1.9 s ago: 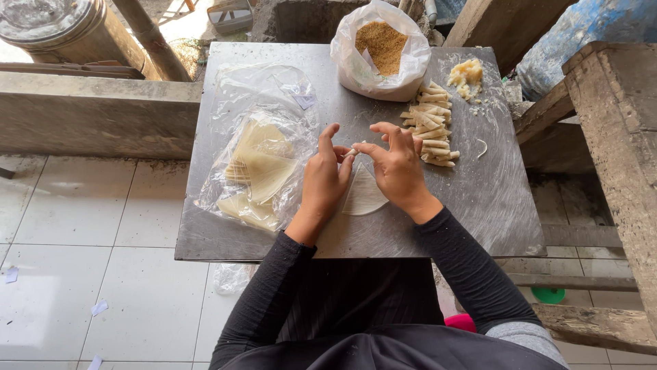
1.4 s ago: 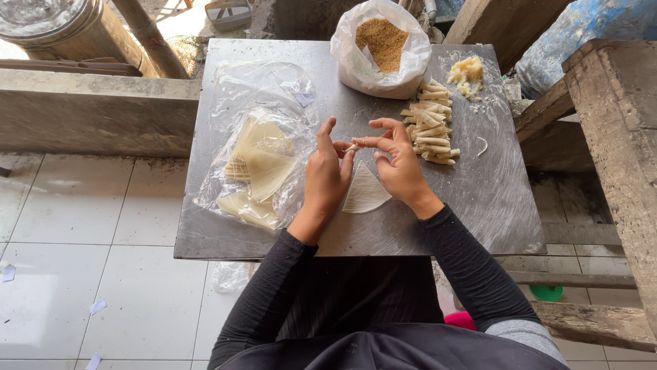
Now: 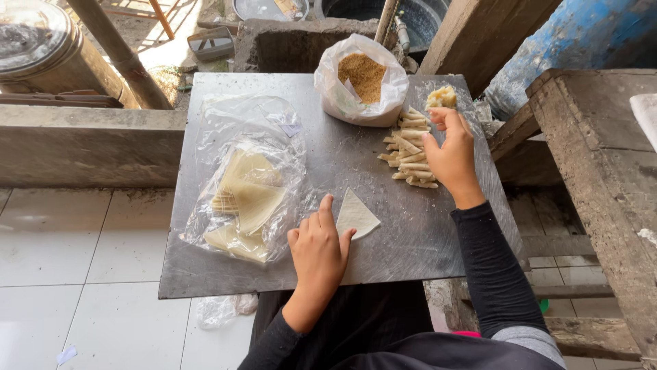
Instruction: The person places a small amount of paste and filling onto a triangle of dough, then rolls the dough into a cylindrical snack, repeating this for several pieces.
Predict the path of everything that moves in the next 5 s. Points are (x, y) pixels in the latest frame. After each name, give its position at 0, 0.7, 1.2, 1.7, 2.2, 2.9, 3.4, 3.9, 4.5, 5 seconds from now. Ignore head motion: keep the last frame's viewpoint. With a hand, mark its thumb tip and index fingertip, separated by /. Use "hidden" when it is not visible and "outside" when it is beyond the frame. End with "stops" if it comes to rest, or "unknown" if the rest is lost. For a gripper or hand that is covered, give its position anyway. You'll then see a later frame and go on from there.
small pale purple scoop: (351, 90) hidden hidden (357, 68) (350, 77) (367, 166) (371, 163) (374, 159) (360, 87) (360, 87)
left hand: (353, 231)/(326, 195) (347, 233)/(330, 202) (347, 234)/(328, 204) (347, 234)/(329, 202) (348, 234)/(329, 202) (341, 235)/(324, 204) stops
right hand: (425, 132)/(432, 109) (354, 93)/(352, 75) (361, 89)/(352, 66) (374, 60)/(366, 41) (364, 68)/(358, 46) (386, 157)/(379, 131) (354, 223)/(336, 208) (390, 153)/(384, 135) (378, 193)/(344, 180) (375, 201)/(345, 189)

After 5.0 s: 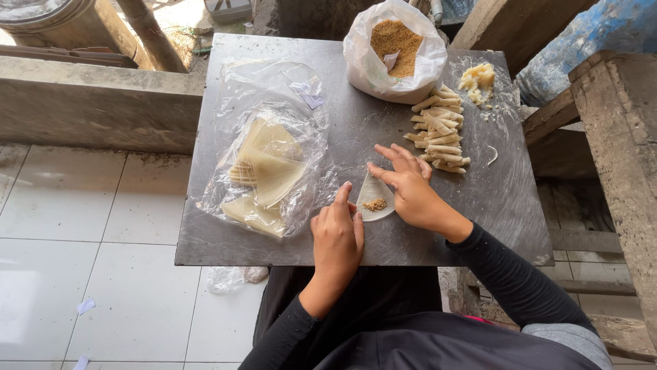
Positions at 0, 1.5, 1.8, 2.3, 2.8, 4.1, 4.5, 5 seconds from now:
left hand: (358, 216)/(346, 184) (366, 226)/(347, 193) (368, 224)/(349, 189) (366, 220)/(348, 185) (381, 216)/(368, 183) (373, 205)/(377, 178) (376, 199)/(372, 165) (367, 195)/(370, 165)
right hand: (397, 184)/(366, 170) (406, 206)/(401, 183) (388, 210)/(395, 183) (390, 208)/(398, 183) (390, 208)/(400, 182) (381, 211)/(393, 178) (380, 194)/(379, 158) (377, 196)/(375, 156)

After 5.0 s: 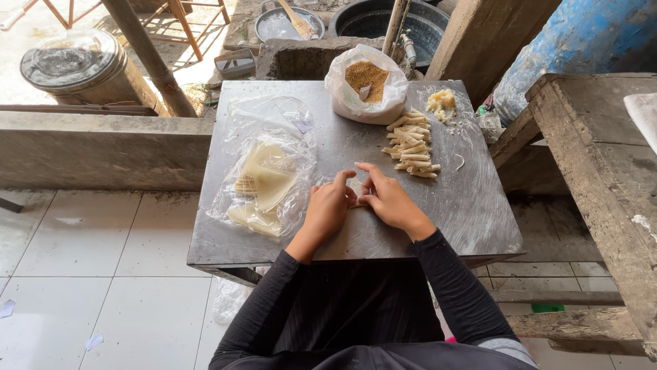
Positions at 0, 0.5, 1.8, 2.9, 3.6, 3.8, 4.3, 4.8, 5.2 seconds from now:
triangular dough wrapper: (356, 196) (357, 196) (352, 194) (352, 170) hidden hidden hidden hidden hidden
layered triangular dough wrappers: (271, 188) (271, 188) (271, 188) (271, 188) (271, 188) (271, 188) (275, 180) (345, 183) (353, 187)
left hand: (352, 198)/(353, 172) (358, 196)/(344, 175) (351, 195)/(344, 179) (320, 167)/(302, 142) (276, 184)/(256, 165) (290, 185)/(246, 164) (276, 180)/(238, 163) (335, 168)/(315, 138) (351, 197)/(337, 162)
right hand: (360, 198)/(356, 163) (360, 198)/(366, 169) (357, 196)/(359, 172) (354, 172)/(350, 151) (420, 110)/(420, 98) (427, 104)/(430, 91) (418, 108)/(422, 98) (366, 167)/(360, 143) (384, 180)/(367, 164)

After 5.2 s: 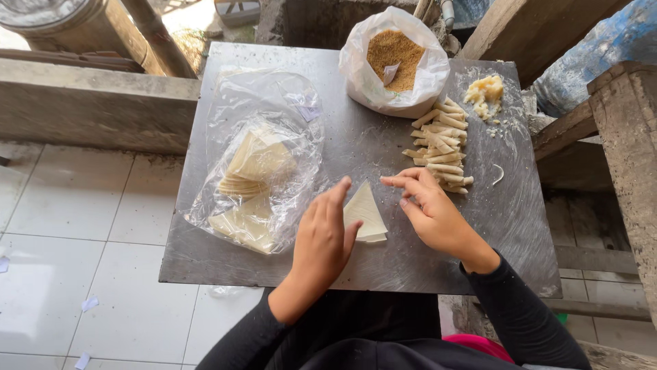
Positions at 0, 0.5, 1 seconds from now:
layered triangular dough wrappers: (364, 215) (362, 218) (377, 236)
left hand: (360, 225)/(347, 182) (364, 245)/(370, 223) (368, 236)/(354, 212)
right hand: (403, 204)/(384, 183) (386, 209)/(378, 183) (402, 232)/(406, 202)

